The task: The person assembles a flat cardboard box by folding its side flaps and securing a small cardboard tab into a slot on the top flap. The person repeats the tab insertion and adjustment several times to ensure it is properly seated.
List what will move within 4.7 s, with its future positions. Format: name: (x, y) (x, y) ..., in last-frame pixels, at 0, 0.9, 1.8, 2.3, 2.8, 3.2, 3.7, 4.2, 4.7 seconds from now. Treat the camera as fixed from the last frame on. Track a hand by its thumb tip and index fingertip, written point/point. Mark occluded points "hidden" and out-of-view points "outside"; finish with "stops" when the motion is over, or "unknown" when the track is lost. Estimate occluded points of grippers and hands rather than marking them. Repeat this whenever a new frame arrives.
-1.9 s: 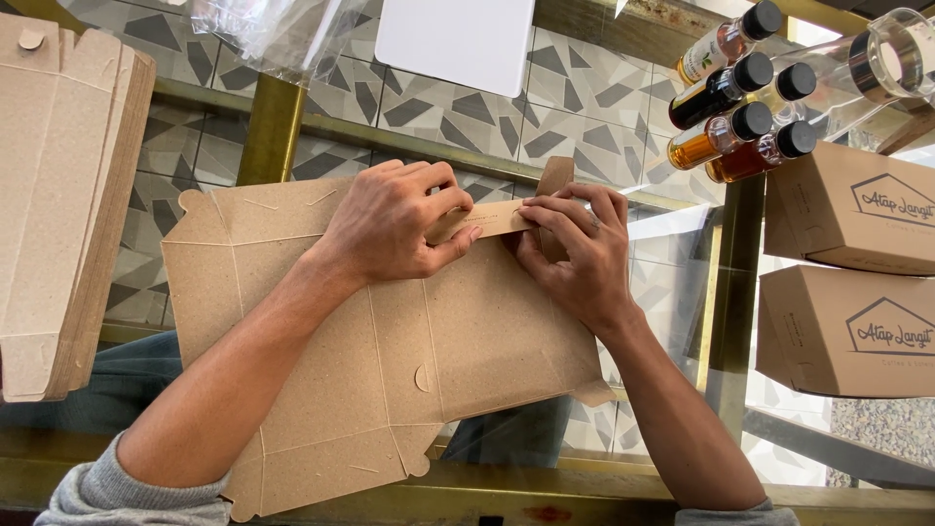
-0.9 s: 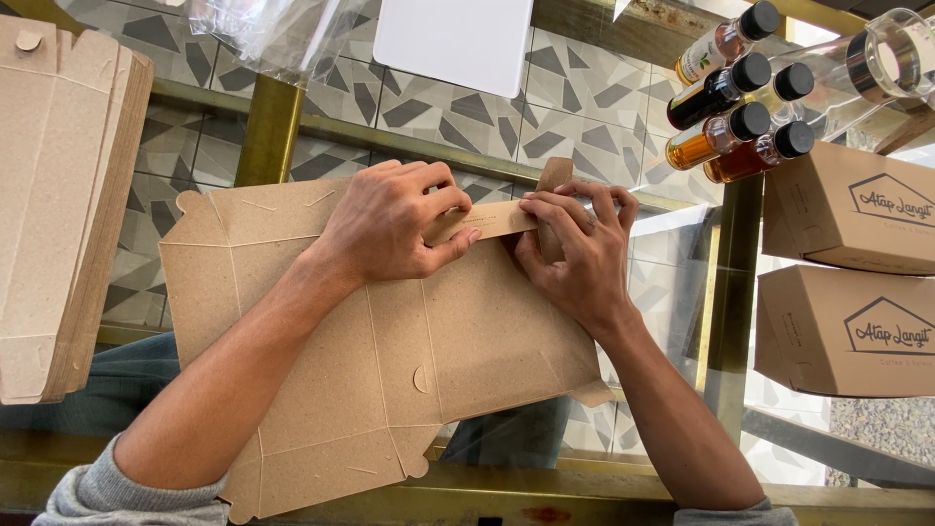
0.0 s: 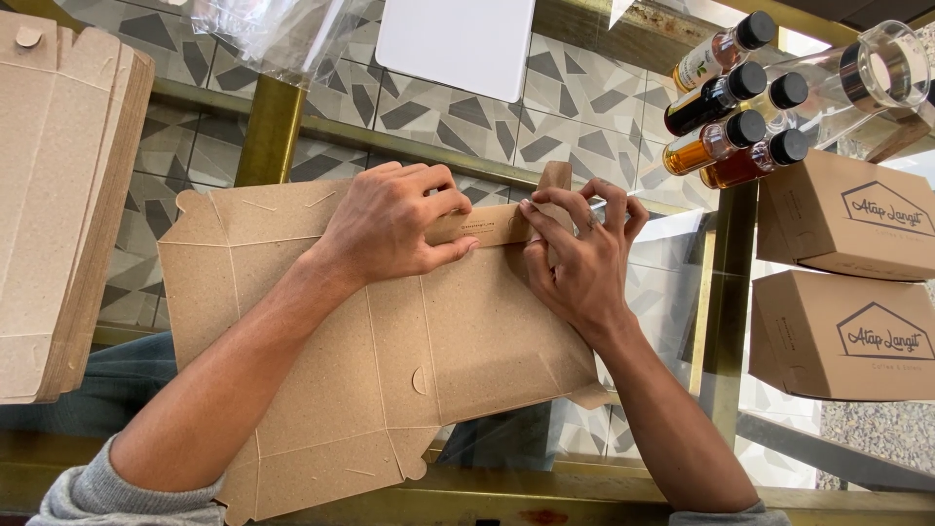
left hand: (469, 238)/(463, 216) (472, 237)/(463, 215) (421, 220)/(462, 209) (433, 211)/(462, 200) (442, 211)/(460, 193) (446, 209)/(457, 189) (452, 205)/(456, 188) (454, 205)/(452, 187) (470, 224)/(462, 187)
right hand: (545, 236)/(522, 212) (509, 259)/(485, 239) (503, 259)/(478, 245) (504, 260)/(477, 247) (504, 261)/(477, 246) (502, 263)/(476, 248) (495, 268)/(474, 256) (494, 268)/(479, 260) (510, 254)/(490, 243)

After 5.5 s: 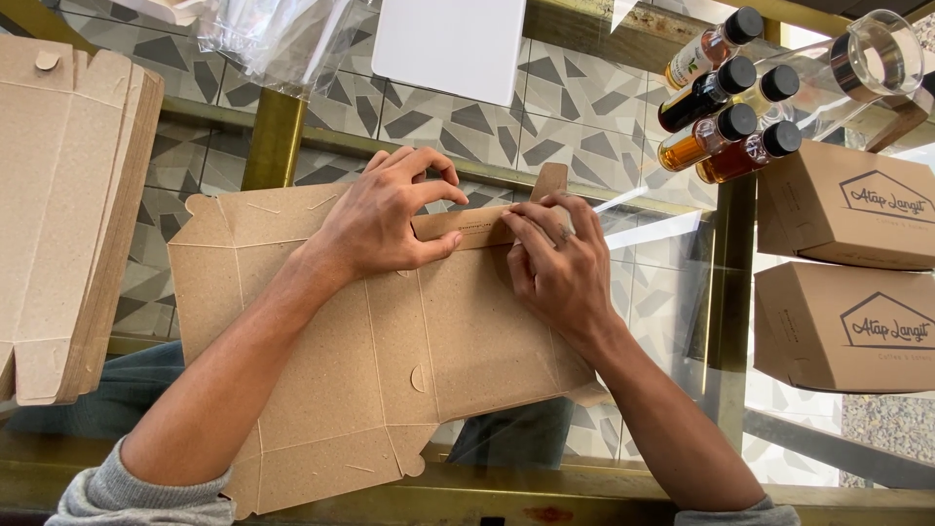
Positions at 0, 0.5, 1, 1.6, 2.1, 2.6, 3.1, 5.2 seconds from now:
left hand: (455, 237)/(459, 208) (421, 216)/(452, 198) (416, 217)/(452, 207) (432, 216)/(457, 201) (437, 215)/(460, 197) (441, 216)/(453, 208) (435, 226)/(443, 235) (431, 223)/(430, 240)
right hand: (524, 237)/(502, 218) (491, 269)/(475, 256) stops

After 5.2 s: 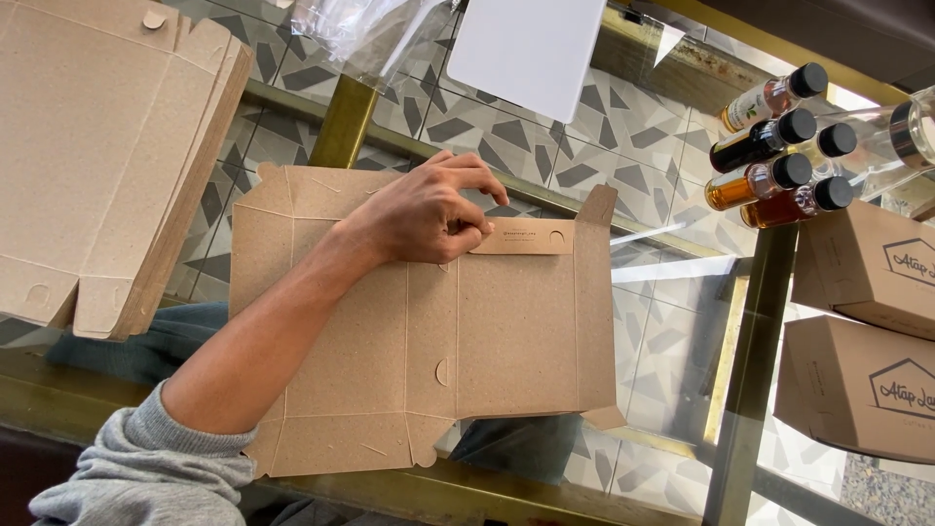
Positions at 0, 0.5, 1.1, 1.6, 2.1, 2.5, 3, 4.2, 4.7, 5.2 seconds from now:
left hand: (483, 230)/(478, 246) (481, 242)/(477, 236) (467, 227)/(484, 220) (473, 232)/(483, 240) (491, 242)/(483, 242) (497, 245)/(492, 236) (492, 245)/(511, 235) (490, 239)/(505, 243) (508, 256)/(517, 247) (509, 250)/(512, 248)

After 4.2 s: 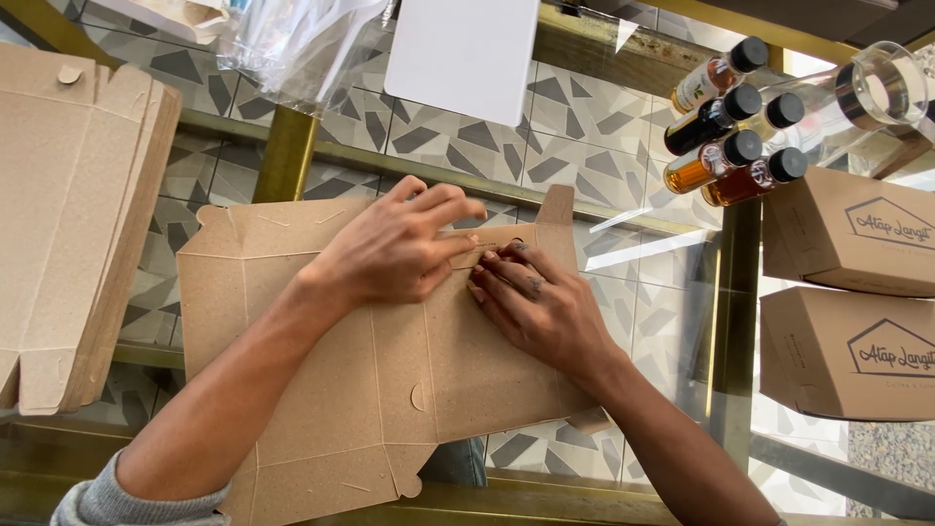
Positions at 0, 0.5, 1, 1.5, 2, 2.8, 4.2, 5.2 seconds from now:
left hand: (450, 249)/(467, 251) (470, 265)/(478, 255) (469, 258)/(474, 256) (458, 245)/(477, 220) (419, 247)/(479, 224) (432, 239)/(479, 239) (420, 235)/(483, 209) (414, 240)/(475, 219)
right hand: (476, 287)/(475, 275) (501, 266)/(502, 252) (491, 265)/(496, 250) (478, 282)/(478, 266) stops

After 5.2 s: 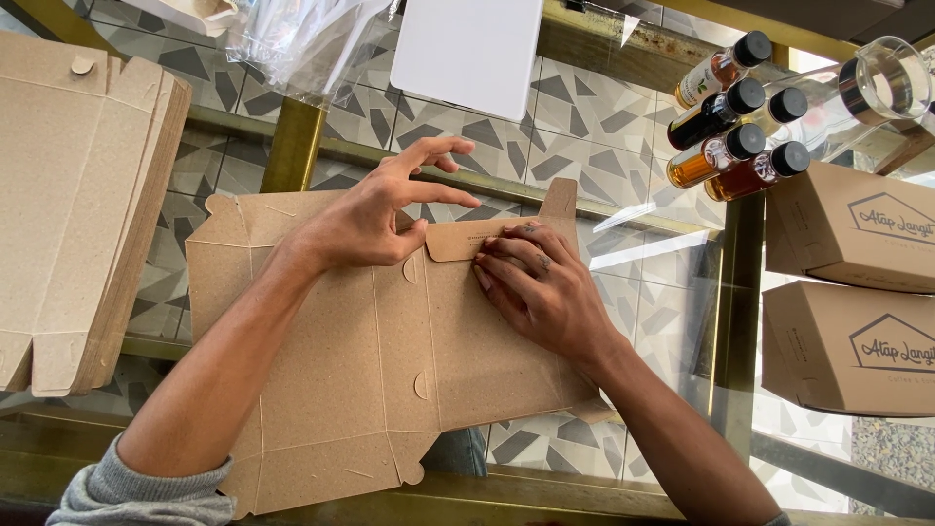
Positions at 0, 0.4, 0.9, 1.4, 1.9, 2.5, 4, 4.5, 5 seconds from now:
left hand: (418, 232)/(479, 211) (418, 229)/(480, 217) (430, 222)/(473, 210) (430, 225)/(474, 213) (416, 225)/(477, 206) (447, 240)/(470, 224) (458, 236)/(451, 244) (453, 253)/(477, 235) (459, 258)/(478, 229)
right hand: (479, 274)/(476, 262) (480, 274)/(475, 262) (478, 274)/(473, 261) (479, 275)/(474, 262) (480, 273)/(475, 261) (479, 273)/(474, 261) (505, 254)/(509, 219) (485, 271)/(485, 256) (533, 254)/(516, 224)

